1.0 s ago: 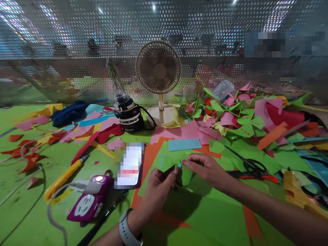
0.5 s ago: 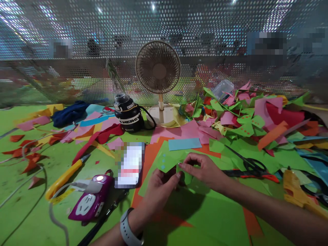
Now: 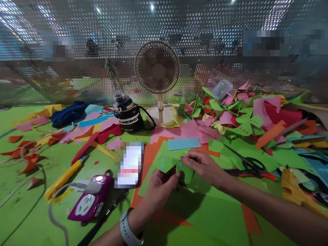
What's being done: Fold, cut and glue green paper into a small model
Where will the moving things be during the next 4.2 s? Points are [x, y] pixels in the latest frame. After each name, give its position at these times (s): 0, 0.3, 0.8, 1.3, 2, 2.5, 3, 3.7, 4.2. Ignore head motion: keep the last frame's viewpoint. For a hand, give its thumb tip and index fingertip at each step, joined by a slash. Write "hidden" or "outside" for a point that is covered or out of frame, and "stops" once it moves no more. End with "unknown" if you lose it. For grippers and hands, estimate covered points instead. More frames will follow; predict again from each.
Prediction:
folded green paper with blue dots: [172, 163] [172, 165] [177, 167] [182, 170] [179, 169] [179, 169] [180, 169] [180, 171] [181, 174]
left hand: [185, 174]/[181, 172] [189, 174]/[184, 176] [188, 176]/[185, 175] [194, 182]/[189, 181] [190, 178]/[187, 180] [191, 181]/[189, 181] [190, 179]/[182, 189] [193, 184]/[188, 182] [195, 188]/[188, 190]
right hand: [180, 159]/[187, 167] [178, 163]/[183, 167] [187, 158]/[190, 168] [198, 166]/[198, 167] [190, 172]/[191, 176] [190, 173]/[192, 176] [191, 174]/[192, 177] [192, 175]/[194, 179] [193, 178]/[193, 176]

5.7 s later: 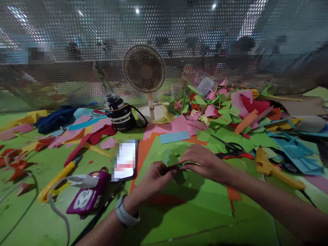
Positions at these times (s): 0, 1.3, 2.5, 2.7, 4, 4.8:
folded green paper with blue dots: [176, 164] [173, 160] [176, 160] [177, 160] [181, 164] [185, 162]
left hand: [180, 172]/[173, 181] [177, 171]/[177, 179] [177, 167]/[176, 173] [177, 165]/[176, 170] [182, 172]/[181, 174] [181, 167]/[179, 171]
right hand: [181, 168]/[179, 166] [179, 170]/[180, 169] [181, 156]/[184, 155] [183, 153]/[185, 157] [184, 163]/[184, 163] [191, 151]/[188, 154]

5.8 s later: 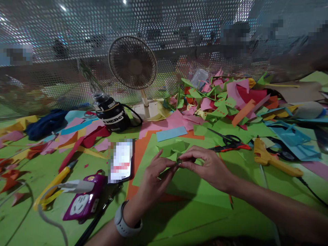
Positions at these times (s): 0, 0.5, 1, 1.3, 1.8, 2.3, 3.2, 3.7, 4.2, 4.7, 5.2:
left hand: [175, 168]/[179, 169] [175, 168]/[180, 170] [177, 169]/[182, 168] [178, 167]/[184, 167] [177, 167]/[184, 165] stops
right hand: [180, 162]/[178, 162] [180, 163]/[180, 165] [181, 161]/[183, 164] [182, 160]/[183, 163] [182, 160]/[184, 164] [183, 158]/[182, 160] [183, 158]/[185, 163] stops

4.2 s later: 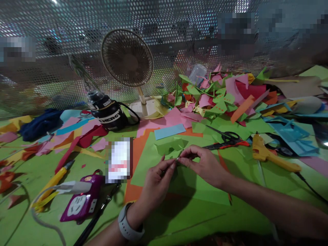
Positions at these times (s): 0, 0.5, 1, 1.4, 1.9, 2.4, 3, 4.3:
folded green paper with blue dots: [178, 161] [179, 162] [179, 162] [180, 162] [180, 161] [184, 164] [179, 162] [171, 162]
left hand: [175, 165]/[182, 162] [176, 166]/[183, 163] [176, 167]/[183, 162] [175, 167]/[182, 162] [176, 165]/[182, 162] [180, 166]/[179, 165] [182, 169]/[180, 175] [189, 167]/[188, 173]
right hand: [179, 158]/[181, 159] [179, 159]/[182, 161] [177, 160]/[181, 161] [177, 161]/[181, 161] [178, 159]/[181, 157] [183, 156]/[180, 156] [181, 161]/[177, 161] [184, 149]/[180, 146]

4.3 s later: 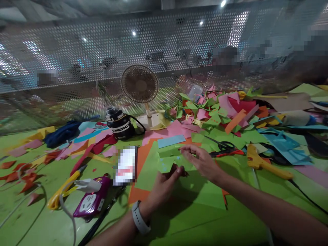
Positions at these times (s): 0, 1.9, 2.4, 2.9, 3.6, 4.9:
folded green paper with blue dots: [170, 164] [158, 157] [158, 161] [159, 163] stops
yellow hot glue gun: [261, 163] hidden [202, 160] [201, 160] stops
left hand: [185, 167]/[185, 175] [172, 160]/[172, 166] [171, 162]/[171, 167] [172, 164]/[172, 169] [173, 164]/[172, 170] [172, 167]/[173, 168]

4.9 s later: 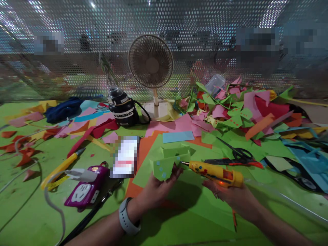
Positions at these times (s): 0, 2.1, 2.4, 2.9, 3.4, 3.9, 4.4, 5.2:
folded green paper with blue dots: [165, 167] [148, 143] [145, 139] [141, 138] [148, 140] [161, 152] stops
yellow hot glue gun: [218, 175] hidden hidden hidden [252, 160] stops
left hand: [179, 173]/[179, 174] [161, 148]/[156, 145] [156, 143]/[152, 143] [152, 140]/[151, 140] [158, 143]/[157, 144] [174, 155]/[173, 155] [173, 156]/[175, 155] [174, 158]/[174, 152]

